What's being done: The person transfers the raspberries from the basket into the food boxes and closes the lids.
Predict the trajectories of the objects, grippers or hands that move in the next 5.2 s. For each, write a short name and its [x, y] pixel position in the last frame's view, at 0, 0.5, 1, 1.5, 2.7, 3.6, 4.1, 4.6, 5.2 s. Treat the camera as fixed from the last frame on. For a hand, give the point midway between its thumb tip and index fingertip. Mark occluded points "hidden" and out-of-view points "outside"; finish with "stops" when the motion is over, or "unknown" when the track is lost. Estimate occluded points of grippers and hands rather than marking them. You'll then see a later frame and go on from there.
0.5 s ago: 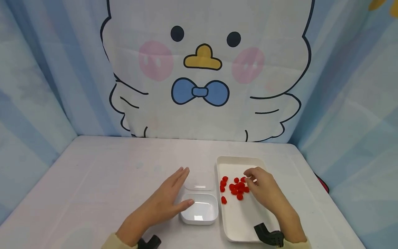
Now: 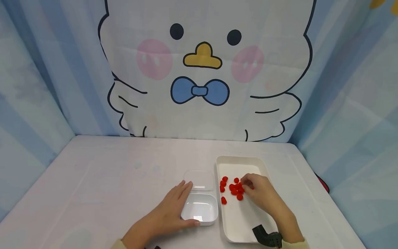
red raspberry: [240, 196] [240, 196] [238, 198] [236, 198] [227, 190] [213, 190] [205, 196] [199, 203] [197, 205]
right hand: [242, 185] [238, 192] [236, 196] [235, 197] [228, 187] [215, 188] [207, 195] [201, 200] [201, 199]

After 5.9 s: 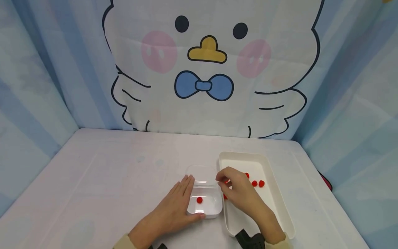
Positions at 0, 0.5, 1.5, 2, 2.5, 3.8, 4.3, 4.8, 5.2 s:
red raspberry: hidden hidden hidden hidden hidden [248, 184] [246, 182] [239, 182] [233, 181]
right hand: [219, 182] [232, 175] [240, 175] [240, 177] [247, 179] [247, 180] [246, 179] [238, 177] [234, 176]

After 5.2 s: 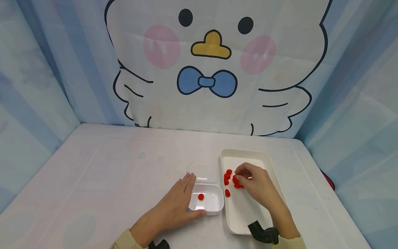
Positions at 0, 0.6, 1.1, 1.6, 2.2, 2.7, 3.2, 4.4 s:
red raspberry: [236, 179] [222, 181] [208, 191] [202, 197] [196, 207] stops
right hand: [236, 174] [223, 179] [208, 189] [201, 195] [209, 187] [225, 177] [236, 172] [260, 169]

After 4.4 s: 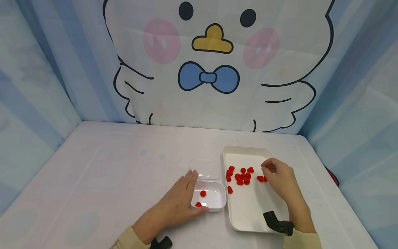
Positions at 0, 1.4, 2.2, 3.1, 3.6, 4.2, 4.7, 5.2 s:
red raspberry: [265, 179] [265, 179] [263, 176] [249, 172] [242, 173] [231, 176] [221, 182] [212, 188]
right hand: [262, 166] [262, 179] [257, 172] [248, 166] [241, 168] [230, 171] [219, 177] [210, 186]

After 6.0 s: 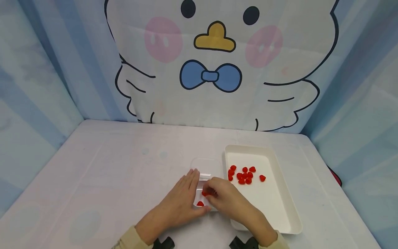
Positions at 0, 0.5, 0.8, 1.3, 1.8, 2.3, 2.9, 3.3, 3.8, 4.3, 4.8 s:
right hand: [206, 194] [206, 193] [210, 187] [226, 175] [241, 168] [248, 165] [257, 166] [260, 168] [262, 172] [261, 173] [259, 175]

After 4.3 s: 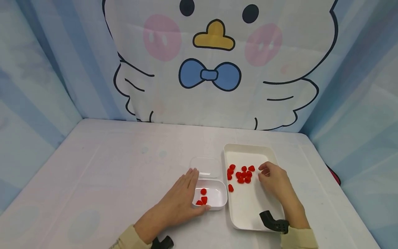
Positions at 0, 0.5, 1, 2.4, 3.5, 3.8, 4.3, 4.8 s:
red raspberry: [262, 176] [262, 175] [262, 176] [249, 172] [234, 176] [227, 178] [219, 184] [211, 191]
right hand: [259, 172] [258, 174] [259, 175] [247, 168] [232, 173] [227, 176] [219, 182] [211, 188]

